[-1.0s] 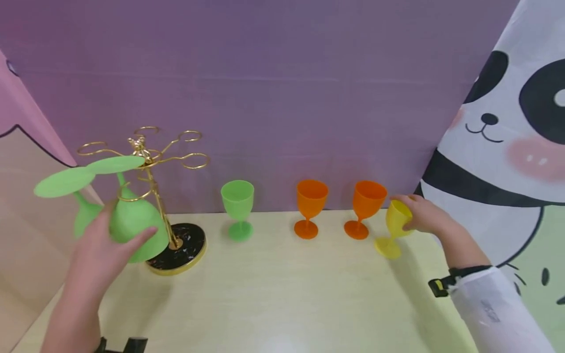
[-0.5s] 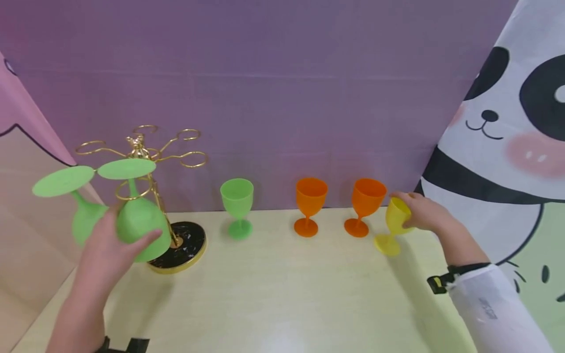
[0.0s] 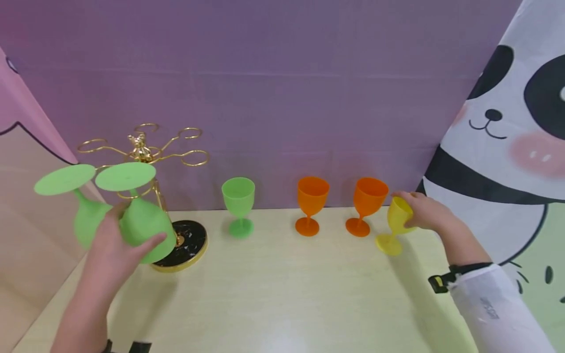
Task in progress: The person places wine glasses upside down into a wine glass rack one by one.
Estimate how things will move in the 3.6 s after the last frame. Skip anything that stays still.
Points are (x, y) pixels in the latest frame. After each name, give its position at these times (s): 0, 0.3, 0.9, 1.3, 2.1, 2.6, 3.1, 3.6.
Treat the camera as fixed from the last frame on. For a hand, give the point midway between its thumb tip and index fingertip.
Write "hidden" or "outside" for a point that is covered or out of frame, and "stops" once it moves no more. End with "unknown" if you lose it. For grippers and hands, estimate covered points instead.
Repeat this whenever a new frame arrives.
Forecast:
green plastic wine glass: (143, 220) (144, 222) (148, 229) stops
left hand: (148, 215) (148, 218) (151, 227) (151, 230) (153, 231) (150, 229) (121, 227) (77, 176)

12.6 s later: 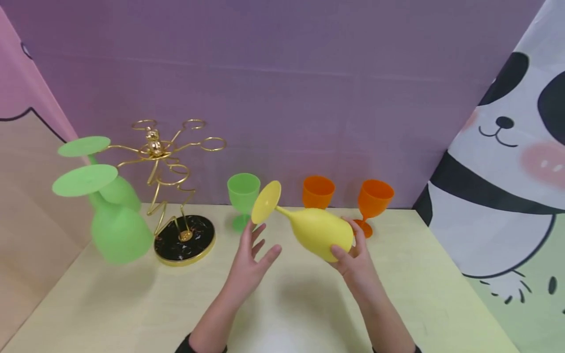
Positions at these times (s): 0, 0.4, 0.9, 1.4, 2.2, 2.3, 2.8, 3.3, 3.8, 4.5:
yellow plastic wine glass: (313, 229) (306, 235) (298, 243) (292, 248) (287, 250) (287, 251) (287, 250) (287, 252) (276, 241) hidden
left hand: (269, 228) (280, 233) (284, 236) (286, 242) (293, 246) (293, 246) (292, 245) (292, 249) (281, 239) unknown
right hand: (336, 230) (327, 234) (317, 240) (311, 244) (306, 246) (306, 246) (306, 247) (308, 249) (314, 239) unknown

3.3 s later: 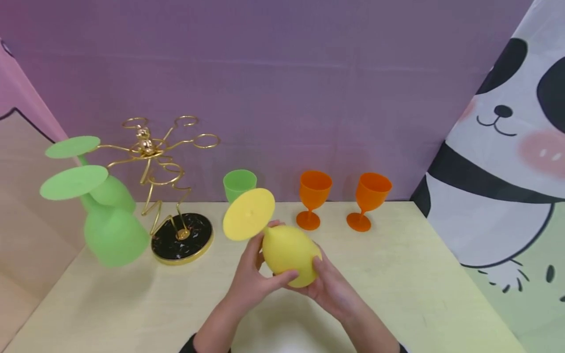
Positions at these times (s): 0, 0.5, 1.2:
yellow plastic wine glass: (284, 249) (273, 239) hidden
left hand: (289, 246) (278, 236) unknown
right hand: (305, 245) (311, 236) unknown

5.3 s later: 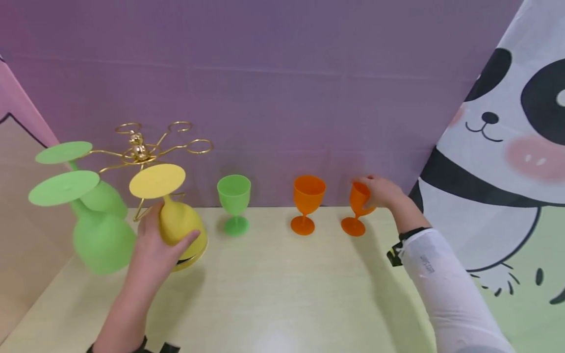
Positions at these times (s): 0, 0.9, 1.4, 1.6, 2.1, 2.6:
left hand: (180, 216) (178, 221) (174, 224) (172, 224) (142, 220) (121, 167)

